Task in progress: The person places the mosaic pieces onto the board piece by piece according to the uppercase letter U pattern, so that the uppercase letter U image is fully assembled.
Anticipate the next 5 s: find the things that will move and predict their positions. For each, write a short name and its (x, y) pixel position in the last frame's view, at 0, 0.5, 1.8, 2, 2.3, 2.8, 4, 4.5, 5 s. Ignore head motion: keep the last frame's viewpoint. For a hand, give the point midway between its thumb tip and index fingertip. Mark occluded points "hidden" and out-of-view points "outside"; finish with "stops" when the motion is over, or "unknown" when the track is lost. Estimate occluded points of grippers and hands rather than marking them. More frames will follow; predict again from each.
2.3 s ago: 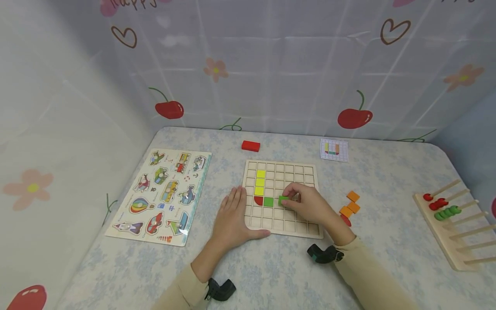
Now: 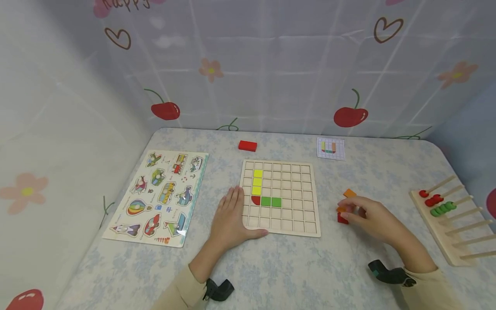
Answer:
red quarter-circle tile: (342, 219) (341, 217) (335, 211) (324, 204) (308, 197) (293, 195) (287, 200) stops
right hand: (342, 212) (341, 216) (334, 213) (324, 207) (307, 200) (292, 198) (285, 203) stops

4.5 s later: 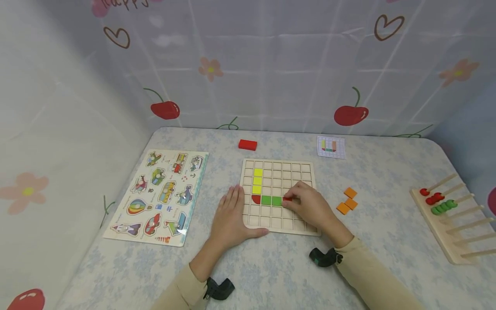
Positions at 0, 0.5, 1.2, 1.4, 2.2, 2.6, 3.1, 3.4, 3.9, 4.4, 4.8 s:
orange square tile: (350, 193) (350, 193) (350, 193) (350, 193) (350, 193) (350, 193) (349, 193) (349, 192) (349, 192) (317, 187) (292, 190)
right hand: (285, 203) (285, 203) (296, 197) (312, 192) (352, 186) (352, 187) (350, 190) (350, 192) (349, 192) (318, 189) (292, 191)

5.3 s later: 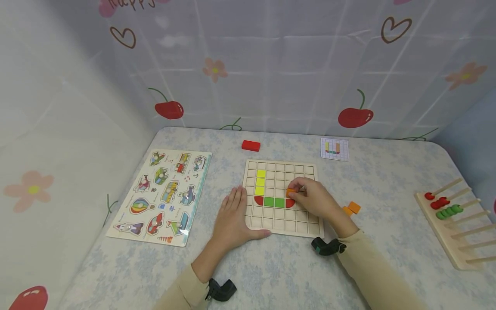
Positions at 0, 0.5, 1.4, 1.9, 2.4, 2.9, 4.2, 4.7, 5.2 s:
orange square tile: (354, 208) (354, 208) (354, 208) (354, 208) (353, 207) (353, 207) (294, 182) (290, 184) (290, 185)
right hand: (290, 193) (290, 195) (338, 195) (355, 200) (356, 204) (354, 207) (294, 182) (290, 185) (304, 187)

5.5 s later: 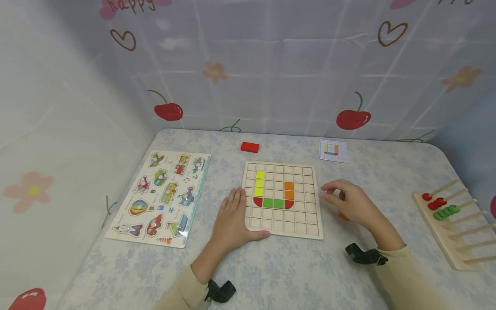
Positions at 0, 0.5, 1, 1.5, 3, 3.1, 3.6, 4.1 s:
orange square tile: (343, 216) (343, 216) (345, 214) (344, 213) (300, 177) (296, 177) (290, 175) (289, 177)
right hand: (324, 194) (345, 202) (346, 207) (343, 210) (300, 178) (296, 177) (289, 175) (289, 176)

